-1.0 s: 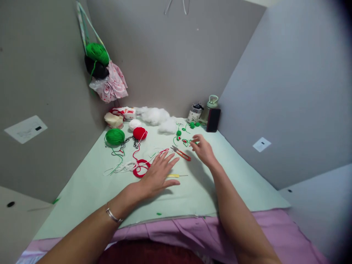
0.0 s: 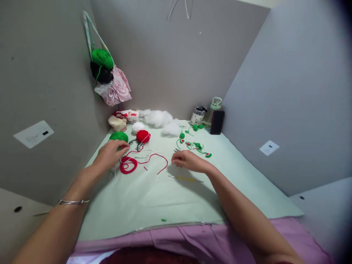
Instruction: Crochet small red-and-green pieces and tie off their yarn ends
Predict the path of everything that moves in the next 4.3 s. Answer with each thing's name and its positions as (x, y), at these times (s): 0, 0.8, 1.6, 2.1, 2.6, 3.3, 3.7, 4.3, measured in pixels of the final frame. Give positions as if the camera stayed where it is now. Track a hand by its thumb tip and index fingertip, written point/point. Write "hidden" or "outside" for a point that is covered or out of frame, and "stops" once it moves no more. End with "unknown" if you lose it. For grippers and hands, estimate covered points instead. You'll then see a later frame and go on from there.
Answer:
red yarn ball: (143, 136) (152, 130) (153, 131) stops
tangled black yarn: (135, 144) (135, 144) (134, 132) (138, 137) (137, 145) (133, 142) (132, 140) (135, 144)
left hand: (130, 148)/(130, 149) (148, 158)/(152, 154) (134, 140)/(131, 133) (133, 137)/(134, 141) (134, 138)/(135, 142) (130, 134)/(131, 138) (131, 132)/(132, 136) (137, 137)/(137, 140)
right hand: (174, 162)/(173, 166) (150, 130)/(150, 125) (137, 127)/(138, 129) (145, 130)/(144, 129) (134, 101)/(133, 102) (136, 83)/(137, 86) (144, 139)/(146, 142) (220, 126)/(223, 130)

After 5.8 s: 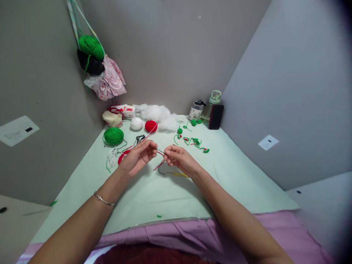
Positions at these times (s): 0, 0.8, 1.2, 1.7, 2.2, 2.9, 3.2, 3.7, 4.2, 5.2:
green yarn ball: (113, 136) (113, 136) (113, 136) (102, 137) (101, 140) stops
metal yarn needle: (161, 153) (172, 146) (171, 147) hidden hidden hidden hidden (167, 149) (171, 146) (168, 150)
left hand: (151, 141)/(153, 144) (118, 135)/(119, 138) (106, 144)/(105, 141) (118, 129)/(123, 124) (115, 130)/(118, 123) (142, 154)/(135, 162) (157, 146)/(160, 140) (164, 146)/(169, 152) (160, 146)/(163, 145) (166, 153)/(172, 146)
right hand: (165, 151)/(165, 154) (176, 143)/(177, 143) (173, 145)/(174, 146) (167, 145)/(168, 147) (148, 151)/(150, 154) (174, 144)/(175, 146) (171, 145)/(171, 149) (171, 149)/(171, 152) (173, 145)/(171, 146) (168, 151)/(168, 155)

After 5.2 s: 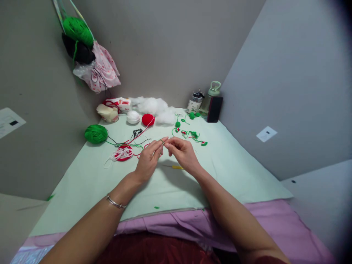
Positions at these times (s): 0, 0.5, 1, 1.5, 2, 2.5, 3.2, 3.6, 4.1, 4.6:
metal yarn needle: (165, 143) (165, 143) (165, 142) (166, 142) (165, 142) (164, 143) (162, 144) (162, 144) (155, 145) (161, 148)
left hand: (163, 146)/(169, 139) (163, 146)/(169, 139) (163, 148)/(169, 142) (162, 148)/(168, 140) (162, 148)/(168, 142) (161, 146)/(165, 143) (161, 143)/(160, 144) (162, 144)/(160, 145) (156, 145)/(153, 149) (161, 149)/(161, 140)

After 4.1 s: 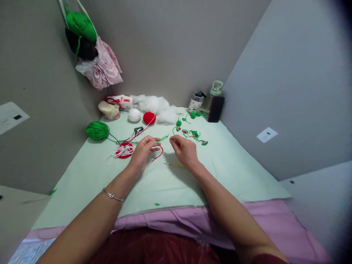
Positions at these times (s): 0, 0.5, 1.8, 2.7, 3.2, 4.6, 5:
orange thread snips: hidden hidden (176, 140) (129, 135) (174, 146) stops
metal yarn needle: (157, 143) (162, 145) (90, 74) (112, 90) (169, 135) (226, 117) (212, 132)
cut length of green yarn: hidden hidden hidden (113, 117) (169, 147) (189, 147) (197, 154)
left hand: (158, 142)/(155, 146) (162, 147)/(163, 138) (91, 76)/(95, 78) (113, 89)/(115, 93) (171, 138)/(172, 141) (172, 159)/(170, 163) (175, 162)/(172, 168)
right hand: (172, 141)/(169, 142) (166, 145)/(166, 148) (178, 142)/(180, 146) (127, 138)/(133, 141) (170, 134)/(167, 136) (223, 115)/(223, 119) (216, 132)/(210, 133)

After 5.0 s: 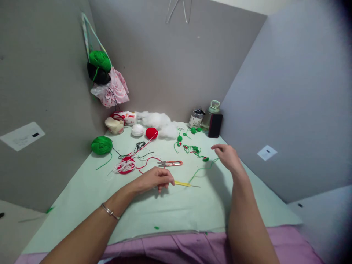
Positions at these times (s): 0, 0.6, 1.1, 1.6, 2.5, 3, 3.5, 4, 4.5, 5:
small red-and-green crochet piece: (206, 158) (195, 154) (174, 166) (170, 163) (168, 163) (169, 164) (171, 168) (170, 166) (166, 168) (161, 158)
metal yarn needle: (212, 148) hidden hidden hidden (175, 161) (174, 162) (174, 164) (172, 163) (171, 162) (169, 161)
cut length of green yarn: (198, 171) (202, 171) (190, 180) (180, 176) (189, 178) (190, 178) (189, 177) (179, 171) (162, 178) (167, 173)
left hand: (175, 180)/(173, 186) (173, 167)/(172, 168) (173, 166)/(169, 163) (173, 168)/(168, 162) (170, 166)/(169, 162) (171, 166)/(171, 164) (172, 168)/(173, 168) (171, 165)/(171, 164) (169, 162)/(166, 164) (165, 159)/(161, 157)
right hand: (216, 149)/(211, 149) (194, 153)/(192, 154) (174, 162)/(175, 164) (171, 162)/(172, 164) (180, 157)/(177, 155) (179, 158)/(175, 161) (177, 161)/(174, 164) (174, 162)/(171, 161) (174, 167)/(165, 167) (181, 161)/(179, 163)

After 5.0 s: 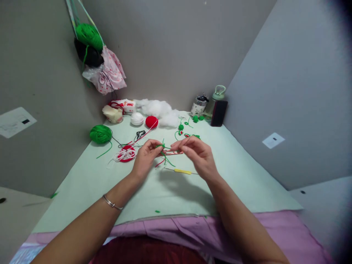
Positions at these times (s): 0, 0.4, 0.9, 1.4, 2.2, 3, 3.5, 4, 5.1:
small red-and-green crochet piece: (161, 146) (157, 142) (156, 142) (160, 144) (165, 150) (168, 153) (170, 154) (168, 153) (169, 150)
metal yarn needle: (169, 148) (220, 123) (241, 117) (190, 135) (169, 150) (172, 151) (174, 150) (172, 151) hidden
cut length of green yarn: (168, 161) (185, 145) (190, 140) (179, 158) (168, 162) (167, 165) (167, 168) (168, 166) (169, 164)
left hand: (165, 146)/(161, 145) (160, 143)/(156, 142) (158, 142)/(155, 141) (162, 145)/(159, 142) (168, 153)/(164, 148) (169, 155)/(169, 152) (170, 157)/(171, 157) (169, 156)/(168, 153) (169, 150)/(167, 151)
right hand: (181, 148)/(180, 150) (216, 131)/(215, 136) (237, 123)/(239, 125) (195, 134)/(192, 132) (169, 152)/(168, 152) (170, 153)/(170, 151) (171, 152)/(172, 151) (171, 152)/(171, 151) (168, 153)/(170, 154)

